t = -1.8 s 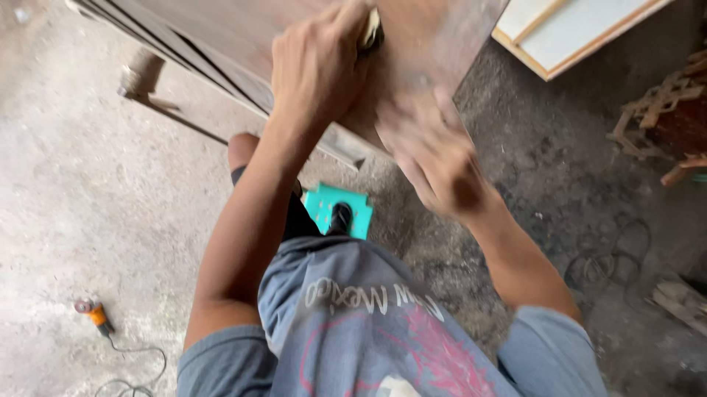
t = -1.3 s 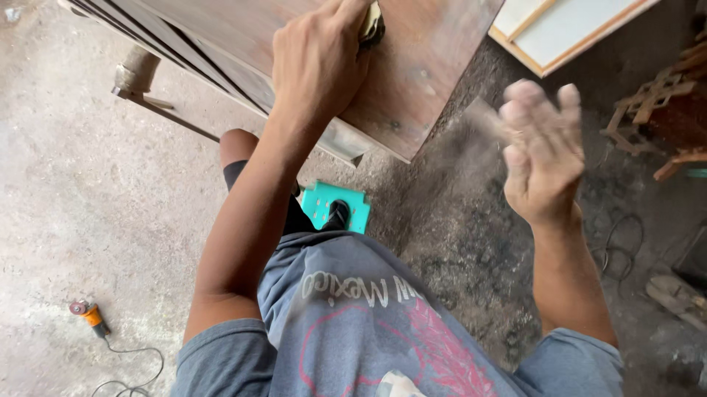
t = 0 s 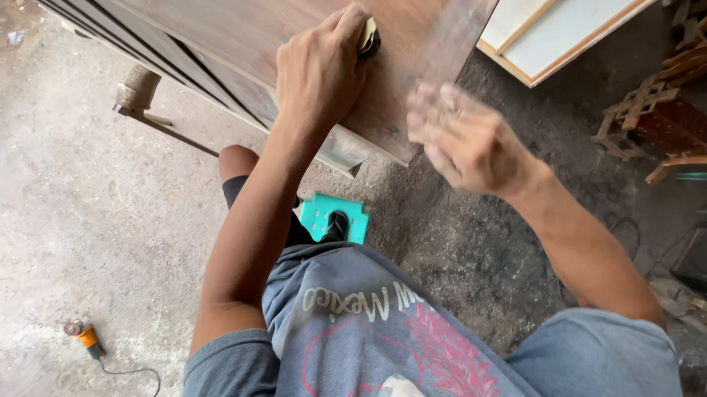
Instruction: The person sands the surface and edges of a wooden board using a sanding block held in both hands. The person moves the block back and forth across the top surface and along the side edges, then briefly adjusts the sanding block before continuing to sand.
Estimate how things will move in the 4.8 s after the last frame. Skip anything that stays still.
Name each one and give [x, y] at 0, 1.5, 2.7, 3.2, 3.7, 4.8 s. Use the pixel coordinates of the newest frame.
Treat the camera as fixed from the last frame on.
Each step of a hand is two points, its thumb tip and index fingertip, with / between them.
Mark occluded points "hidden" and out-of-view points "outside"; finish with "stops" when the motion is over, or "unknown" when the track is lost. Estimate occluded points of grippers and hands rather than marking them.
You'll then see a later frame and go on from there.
dark folded sandpaper bundle: [369, 40] [365, 39] [360, 38] [353, 28] [368, 56] [360, 62]
worn tan sandpaper piece: [440, 105] [451, 169] [411, 154] [497, 236] [469, 231] [458, 184]
left hand: [358, 45]/[364, 19] [369, 39]/[373, 22] [362, 30]/[369, 14] [362, 17]/[346, 41] [386, 27]/[384, 2] [382, 57]/[374, 20]
right hand: [435, 123]/[423, 113] [430, 195]/[431, 168] [426, 194]/[423, 179] [504, 236]/[499, 231] [486, 225]/[478, 212] [463, 185]/[457, 176]

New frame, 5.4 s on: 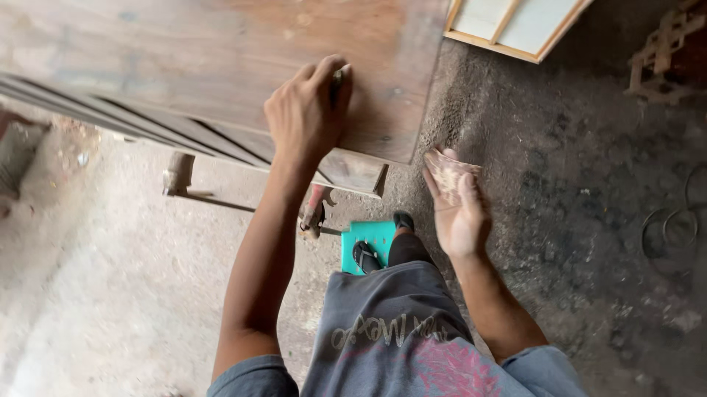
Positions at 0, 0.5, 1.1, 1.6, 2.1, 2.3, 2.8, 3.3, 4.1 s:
dark folded sandpaper bundle: [336, 84] [336, 90] [368, 97] [358, 91] [356, 80] [351, 87] [343, 82] [343, 82] [359, 96]
worn tan sandpaper piece: [451, 174] [416, 149] [421, 147] [406, 148] [453, 170] [450, 157] [403, 144] [463, 157] [411, 176]
left hand: [350, 68]/[344, 62] [356, 71]/[351, 64] [387, 83]/[380, 71] [380, 76]/[374, 62] [375, 65]/[372, 48] [370, 68]/[365, 56] [361, 59]/[353, 51] [362, 63]/[355, 56] [380, 67]/[374, 60]
right hand: [470, 172]/[454, 149] [409, 172]/[409, 153] [405, 182]/[418, 154] [400, 176]/[411, 146] [446, 184]/[451, 155] [449, 172]/[474, 145] [410, 165]/[426, 122] [472, 165]/[454, 146] [411, 161]/[415, 141]

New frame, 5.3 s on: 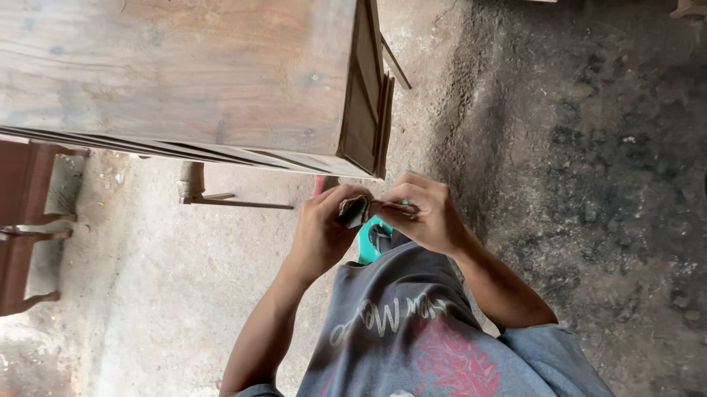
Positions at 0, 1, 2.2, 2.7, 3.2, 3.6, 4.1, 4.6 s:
dark folded sandpaper bundle: [352, 212] [301, 93] [305, 91] [313, 88] [285, 58] [383, 157] [383, 146] [400, 153]
worn tan sandpaper piece: [392, 206] [356, 108] [354, 100] [362, 105] [386, 147] [426, 129] [433, 155] [448, 174]
left hand: [373, 207]/[367, 192] [306, 81]/[306, 74] [308, 71]/[307, 65] [309, 69]/[311, 60] [297, 56]/[296, 42] [410, 158]/[404, 151] [402, 155]/[403, 141] [422, 164]/[429, 152]
right hand: [375, 208]/[381, 199] [346, 116]/[344, 91] [347, 123]/[347, 114] [354, 120]/[344, 114] [374, 162]/[364, 155] [436, 141]/[441, 133] [420, 159]/[423, 148] [434, 186]/[437, 166]

